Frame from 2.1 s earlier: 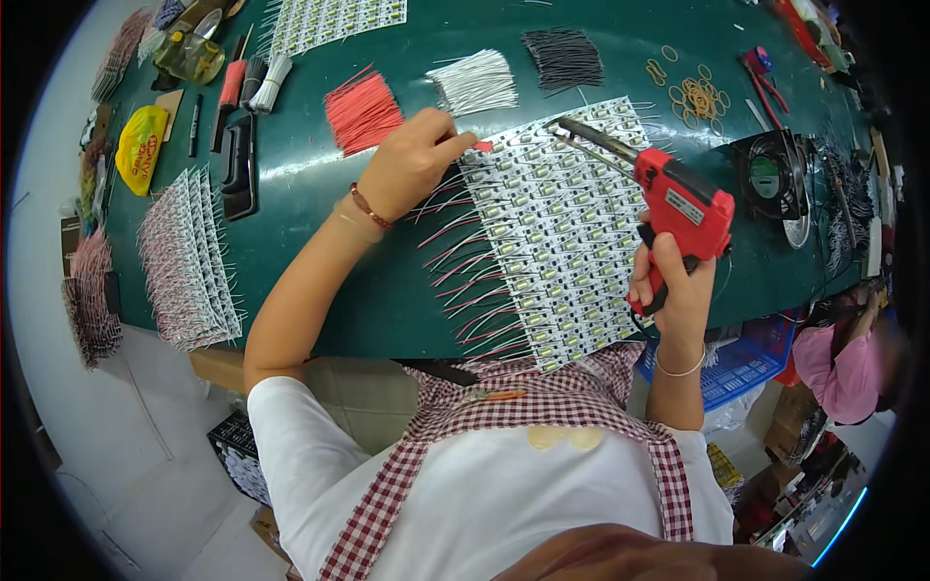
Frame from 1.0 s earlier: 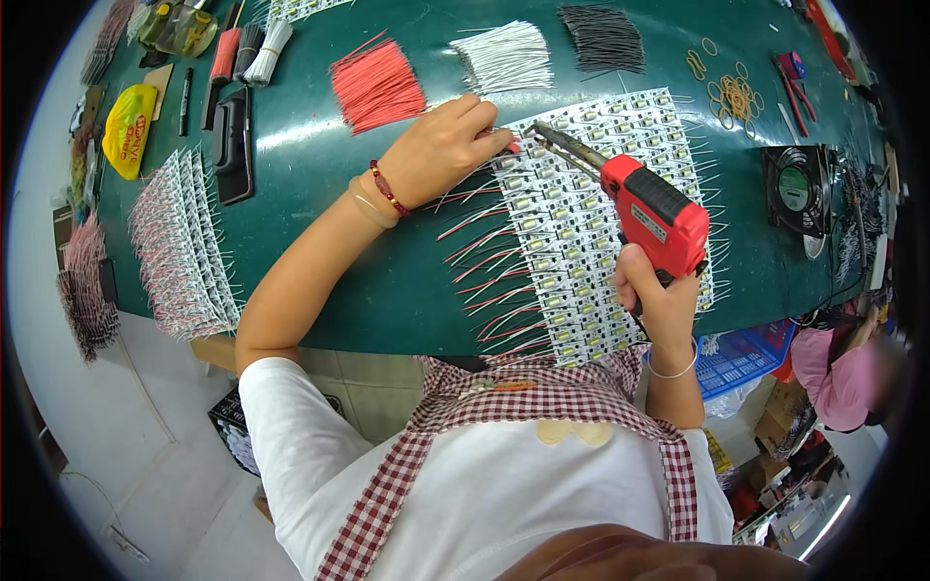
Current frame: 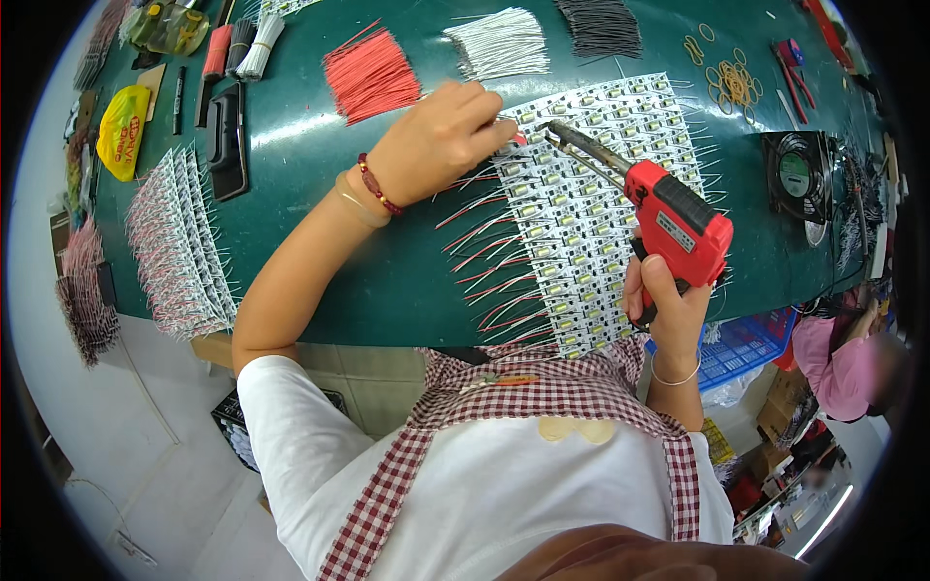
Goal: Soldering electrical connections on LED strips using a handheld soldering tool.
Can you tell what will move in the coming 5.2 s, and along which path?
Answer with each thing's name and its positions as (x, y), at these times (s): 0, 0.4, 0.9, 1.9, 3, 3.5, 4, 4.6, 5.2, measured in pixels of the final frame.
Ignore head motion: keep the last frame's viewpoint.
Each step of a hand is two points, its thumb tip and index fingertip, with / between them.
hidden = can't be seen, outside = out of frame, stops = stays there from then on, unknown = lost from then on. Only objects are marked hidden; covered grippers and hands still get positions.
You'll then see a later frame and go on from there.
red soldering gun: (676, 224) (659, 230) (663, 230) (675, 257) (652, 260) (685, 278) (663, 293) (651, 293) (673, 316)
small bunch of red wires: (520, 139) (520, 153) (522, 151) (529, 167) (530, 173) (531, 173) (539, 196) (537, 194) (549, 215)
left hand: (492, 140)/(508, 129) (496, 157)/(513, 146) (497, 153)/(513, 141) (503, 167)/(518, 158) (513, 176)/(520, 165) (509, 175)/(519, 164) (513, 201)/(535, 190) (515, 198)/(534, 187) (524, 220)/(545, 207)
right hand: (642, 255)/(637, 270) (625, 260)/(625, 262) (630, 261)/(627, 258) (640, 286)/(633, 294) (615, 292)/(621, 292) (652, 301)/(639, 321) (628, 318)/(625, 326) (610, 321)/(621, 306) (643, 340)/(634, 305)

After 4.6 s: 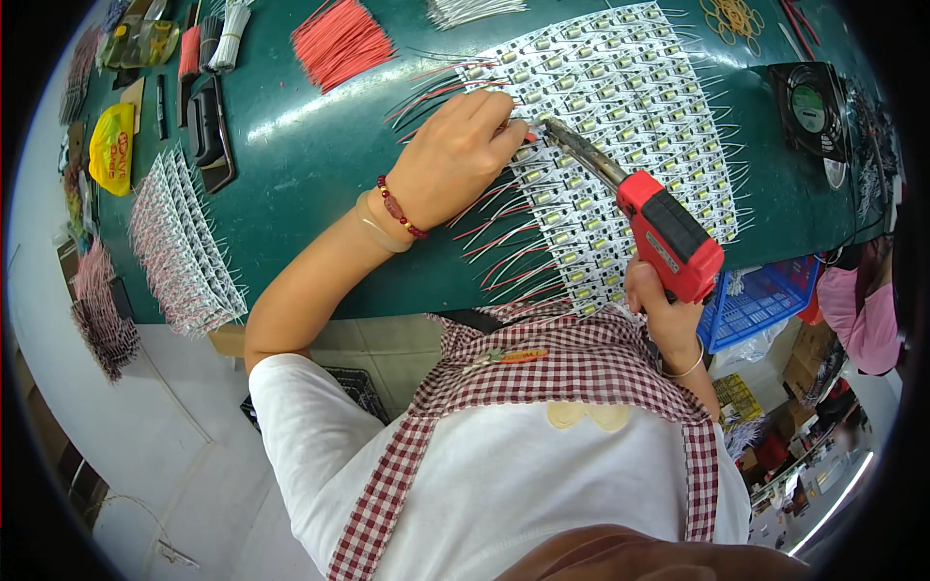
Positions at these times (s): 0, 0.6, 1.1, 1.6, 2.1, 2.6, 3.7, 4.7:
red soldering gun: (667, 237) (693, 261) (668, 265) (686, 280) (675, 288) (670, 291) (677, 307) (675, 308)
small bunch of red wires: (529, 137) (543, 157) (540, 154) (546, 157) (548, 174) (548, 173) (558, 194) (557, 193)
left hand: (505, 143)/(524, 130) (517, 165)/(538, 149) (515, 165)/(535, 150) (523, 167)/(540, 153) (522, 182)/(548, 172) (521, 181)/(547, 171) (530, 209)/(542, 196) (523, 193)/(550, 189)
right hand: (624, 270)/(635, 254) (661, 289)/(649, 251) (637, 288)/(633, 292) (650, 305)/(648, 262) (638, 311)/(630, 314) (627, 314)/(627, 301) (640, 332)/(628, 316) (633, 328)/(632, 312)

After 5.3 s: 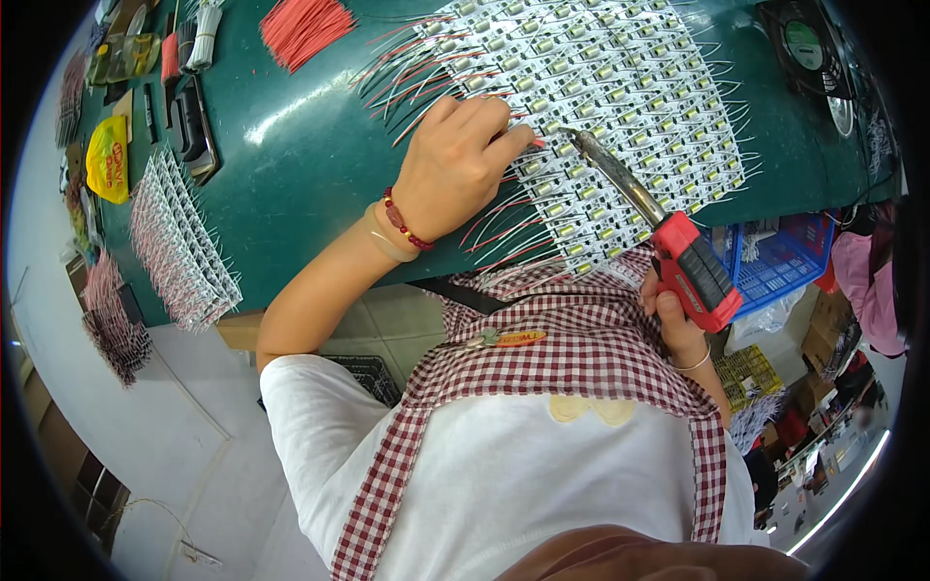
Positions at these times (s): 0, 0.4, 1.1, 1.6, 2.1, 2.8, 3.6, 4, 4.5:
red soldering gun: (695, 270) (687, 281) (691, 285) (681, 281) (696, 285) (701, 297) (683, 296) (687, 297) (692, 292)
small bunch of red wires: (539, 142) (548, 164) (547, 161) (549, 163) (549, 163) (555, 182) (559, 179) stops
left hand: (502, 145)/(533, 137) (520, 172)/(529, 162) (519, 170)/(543, 159) (523, 167)/(539, 159) (525, 168)/(542, 160) (524, 179)/(548, 170) (540, 187)/(554, 181) (537, 185)/(554, 177) (530, 190)/(556, 177)
right hand: (646, 295)/(641, 271) (647, 300)/(645, 289) (648, 307)/(644, 299) (641, 300)/(642, 284) (648, 306)/(647, 291) (656, 318)/(649, 304) (641, 316)/(643, 301) (646, 316)/(646, 304) (646, 304)/(647, 294)

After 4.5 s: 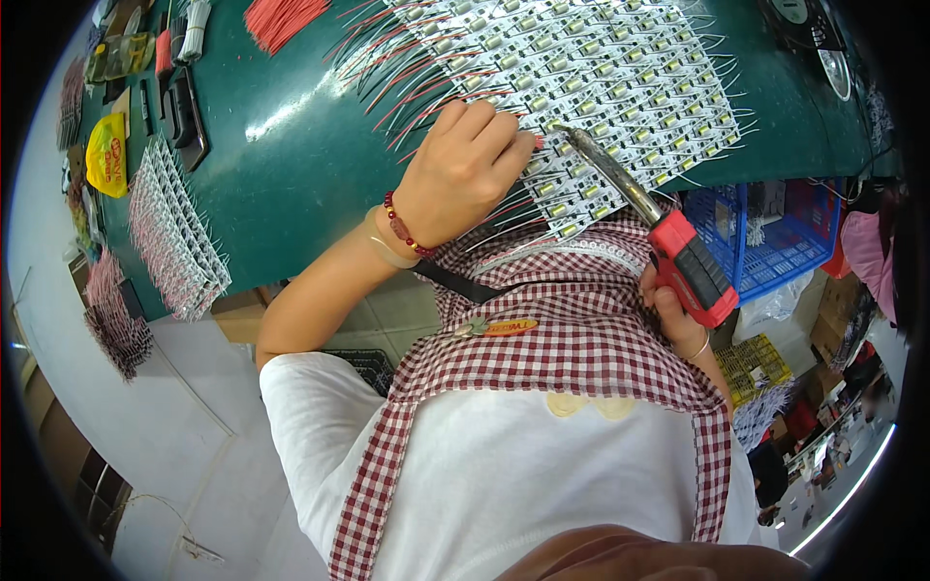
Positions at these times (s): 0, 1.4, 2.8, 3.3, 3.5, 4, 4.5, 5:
red soldering gun: (692, 267) (692, 284) (690, 293) (693, 296) (684, 295) (703, 296) (706, 302) (693, 304)
small bunch of red wires: (539, 141) (550, 158) (559, 178) (561, 176) (562, 176) (564, 173) (580, 197) (578, 195)
left hand: (507, 155)/(533, 140) (525, 168)/(543, 156) (540, 189)/(551, 178) (544, 187)/(554, 177) (544, 189)/(549, 176) (543, 186)/(554, 173) (551, 208)/(571, 196) (554, 213)/(566, 192)
right hand: (643, 281)/(643, 272) (647, 303)/(649, 296) (653, 316)/(654, 304) (653, 318)/(654, 308) (648, 312)/(652, 298) (660, 320)/(656, 306) (669, 327)/(662, 312) (657, 326)/(658, 313)

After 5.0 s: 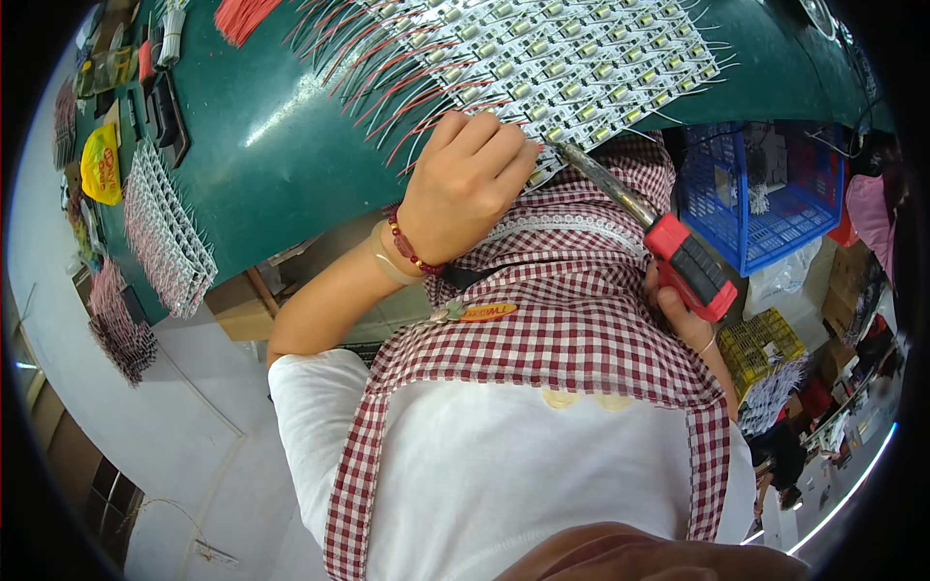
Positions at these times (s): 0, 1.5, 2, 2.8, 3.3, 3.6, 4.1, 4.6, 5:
red soldering gun: (687, 267) (705, 275) (702, 273) (709, 270) (745, 246) (756, 207) (751, 185) (762, 153) (801, 157)
white LED strip panel with wires: (543, 25) (543, 25) (543, 25) (543, 25) (543, 25) (543, 25) (542, 30) (522, 9) (522, 9)
left hand: (515, 170)/(526, 146) (537, 178)/(556, 164) (542, 177)/(565, 155) (541, 174)/(566, 152) (447, 175)/(455, 171) (453, 127)/(445, 124) (491, 141)/(487, 136) (324, 91)/(309, 96) (283, 8)/(269, 6)
right hand: (649, 293)/(650, 281) (666, 301)/(664, 286) (666, 296)/(666, 284) (670, 294)/(668, 277) (719, 275)/(706, 216) (731, 238)/(705, 180) (729, 217)/(697, 167) (755, 183)/(719, 139) (796, 178)/(762, 137)

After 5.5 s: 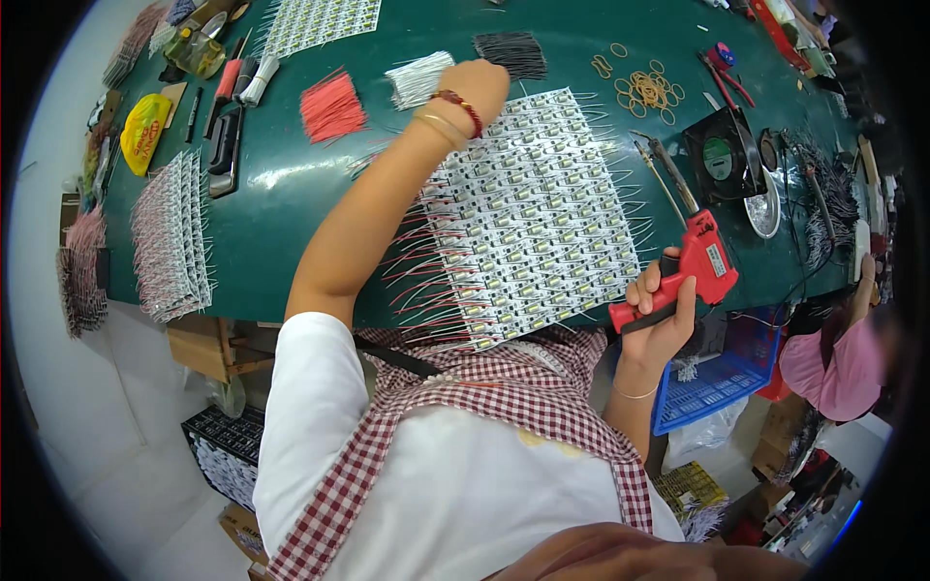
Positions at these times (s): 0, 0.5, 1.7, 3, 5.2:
red soldering gun: (705, 259) (665, 231) (659, 263) (654, 254) (656, 255)
left hand: (495, 95)/(486, 89) (482, 110)/(467, 107) (476, 100)/(467, 92) (475, 143)/(464, 139) (471, 145)/(458, 147)
right hand: (697, 277)/(673, 249) (658, 249)/(638, 226) (644, 275)/(629, 251) stops

